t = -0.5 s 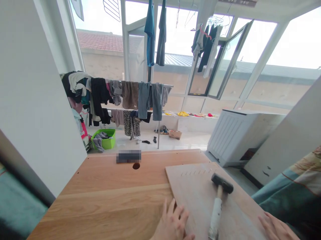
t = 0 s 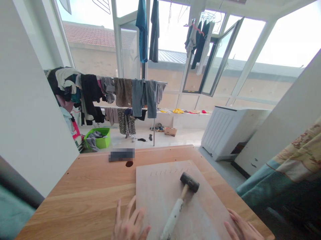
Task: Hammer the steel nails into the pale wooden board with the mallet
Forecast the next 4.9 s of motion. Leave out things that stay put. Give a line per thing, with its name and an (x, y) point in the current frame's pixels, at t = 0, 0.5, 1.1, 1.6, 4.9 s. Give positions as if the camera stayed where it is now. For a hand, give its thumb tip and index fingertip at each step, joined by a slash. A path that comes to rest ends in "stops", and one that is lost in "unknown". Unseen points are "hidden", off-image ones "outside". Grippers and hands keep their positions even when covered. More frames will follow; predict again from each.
black-headed mallet: (181, 198) (152, 204) (169, 200) (169, 200) (167, 206)
pale wooden board: (176, 199) (147, 200) (137, 200) stops
left hand: (147, 225)/(145, 209) (109, 221)/(112, 210) (128, 172)/(129, 170) (132, 177)/(135, 175) (127, 191)/(129, 186)

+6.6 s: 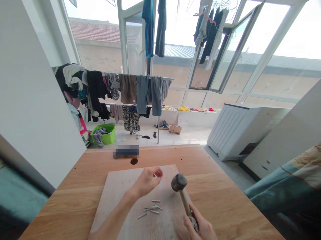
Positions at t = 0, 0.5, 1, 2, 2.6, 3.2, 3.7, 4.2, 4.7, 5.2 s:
black-headed mallet: (186, 203) (187, 203) (182, 190) (185, 202) (185, 200) (171, 188) (169, 189) (175, 191) (175, 191) (169, 190)
steel nail: (160, 175) (166, 176) stops
steel nail: hidden hidden hidden hidden hidden hidden hidden hidden (155, 170) (153, 176)
left hand: (161, 178)/(163, 179) (166, 178)/(168, 178) (166, 178)/(168, 178) (159, 196)/(163, 190) (159, 180)/(162, 178) (159, 178)/(162, 173) (157, 179)/(163, 172) (157, 207)/(160, 200) (154, 180)/(159, 175) (153, 178)/(155, 177)
right hand: (184, 215)/(182, 205) (186, 213)/(181, 209) (178, 196)/(175, 193) (183, 211)/(181, 207) (178, 196)/(178, 198) (167, 182)/(165, 182) (164, 184)/(163, 182) (170, 185)/(168, 184) (170, 186)/(168, 185) (163, 183)/(162, 184)

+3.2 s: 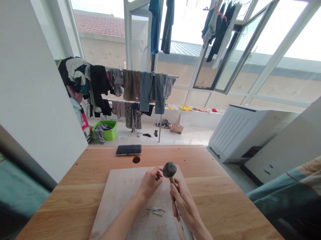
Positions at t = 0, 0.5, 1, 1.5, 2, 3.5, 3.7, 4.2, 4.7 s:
steel nail: hidden hidden hidden (157, 170) (155, 176) stops
steel nail: hidden hidden hidden hidden hidden (148, 197) (148, 201) (147, 176) (149, 176)
left hand: (161, 179)/(165, 174) (160, 180)/(166, 172) (160, 208)/(162, 202) (157, 181)/(162, 176) (155, 178)/(158, 177) (142, 198)/(146, 204) (141, 199)/(146, 204) (146, 175)/(147, 181) (149, 176)/(151, 181)
right hand: (170, 183)/(168, 183) (167, 186)/(165, 183) (174, 187)/(171, 185) (174, 188)/(171, 186) (167, 185)/(165, 185) (168, 189)/(166, 190) stops

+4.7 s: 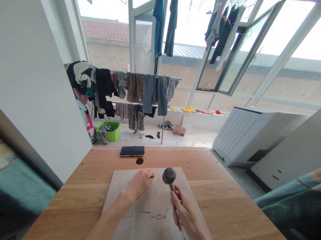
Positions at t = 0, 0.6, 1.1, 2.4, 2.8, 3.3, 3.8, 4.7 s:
black-headed mallet: (175, 195) (162, 192) (160, 192) (163, 194) (154, 191) (157, 191) (170, 191) (160, 191)
steel nail: (145, 211) (145, 211) (145, 211) (144, 178) stops
left hand: (152, 178)/(154, 183) (151, 180)/(155, 178) (149, 185)/(154, 178) (143, 182)/(148, 179) (141, 183)/(148, 177) (143, 189)/(145, 188) (162, 218)/(162, 217) (139, 181)/(142, 180)
right hand: (169, 190)/(167, 191) (158, 187)/(156, 187) (156, 188)/(155, 189) (158, 189)/(157, 192) (149, 187)/(148, 188) (153, 187)/(152, 188) (164, 187)/(164, 188) (154, 186)/(153, 189)

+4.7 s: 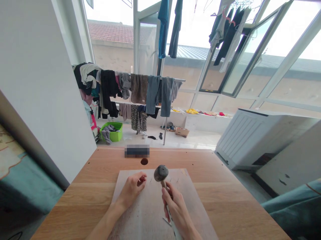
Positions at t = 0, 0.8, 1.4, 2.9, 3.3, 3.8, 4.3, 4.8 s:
black-headed mallet: (166, 192) (162, 191) (178, 193) (150, 193) (150, 193) (182, 192) (172, 194) (150, 193)
steel nail: hidden hidden (171, 216) (138, 180) stops
left hand: (145, 181)/(147, 180) (144, 184)/(147, 176) (175, 228)/(173, 228) (139, 181)/(142, 178) (138, 182)/(142, 175) (182, 226)/(182, 218) (135, 181)/(138, 182) (133, 182)/(136, 179)
right hand: (161, 186)/(159, 189) (157, 186)/(155, 186) (173, 188)/(171, 189) (144, 188)/(142, 189) (146, 189)/(144, 189) (178, 186)/(175, 188) (166, 189)/(164, 190) (144, 188)/(142, 191)

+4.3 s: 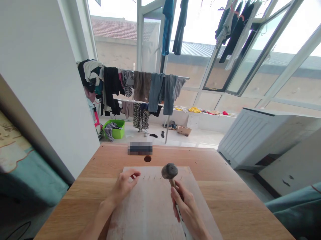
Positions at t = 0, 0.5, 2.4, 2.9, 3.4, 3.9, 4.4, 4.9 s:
black-headed mallet: (175, 191) (154, 189) (220, 212) (253, 213) (194, 216) stops
pale wooden board: (159, 201) (159, 201) (198, 205) (231, 209) (176, 206) (171, 202) stops
steel nail: (181, 178) (181, 178) (181, 178) (181, 178) (181, 178) (189, 176) hidden hidden
steel nail: (173, 178) (173, 178) (173, 178) (173, 178) (173, 178) (173, 178) (184, 175) hidden
steel nail: (166, 178) (166, 178) (166, 178) (166, 178) (166, 178) (166, 178) (166, 178) (178, 174)
steel nail: (154, 178) (154, 178) (154, 178) (154, 178) (154, 178) (154, 178) (154, 178) (166, 176)
steel nail: (144, 178) (144, 178) (144, 178) (144, 178) (144, 178) (144, 178) (158, 174) hidden
steel nail: (138, 176) (137, 177) (171, 176) (171, 176) (171, 176) (151, 174) hidden hidden
left hand: (138, 178)/(141, 178) (137, 178)/(139, 175) (168, 239)/(169, 217) (202, 230)/(203, 209) (137, 213)/(141, 202) (151, 177)/(153, 170) (157, 175)/(160, 172) (164, 174)/(167, 175)
right hand: (171, 186)/(168, 186) (148, 184)/(146, 187) unknown

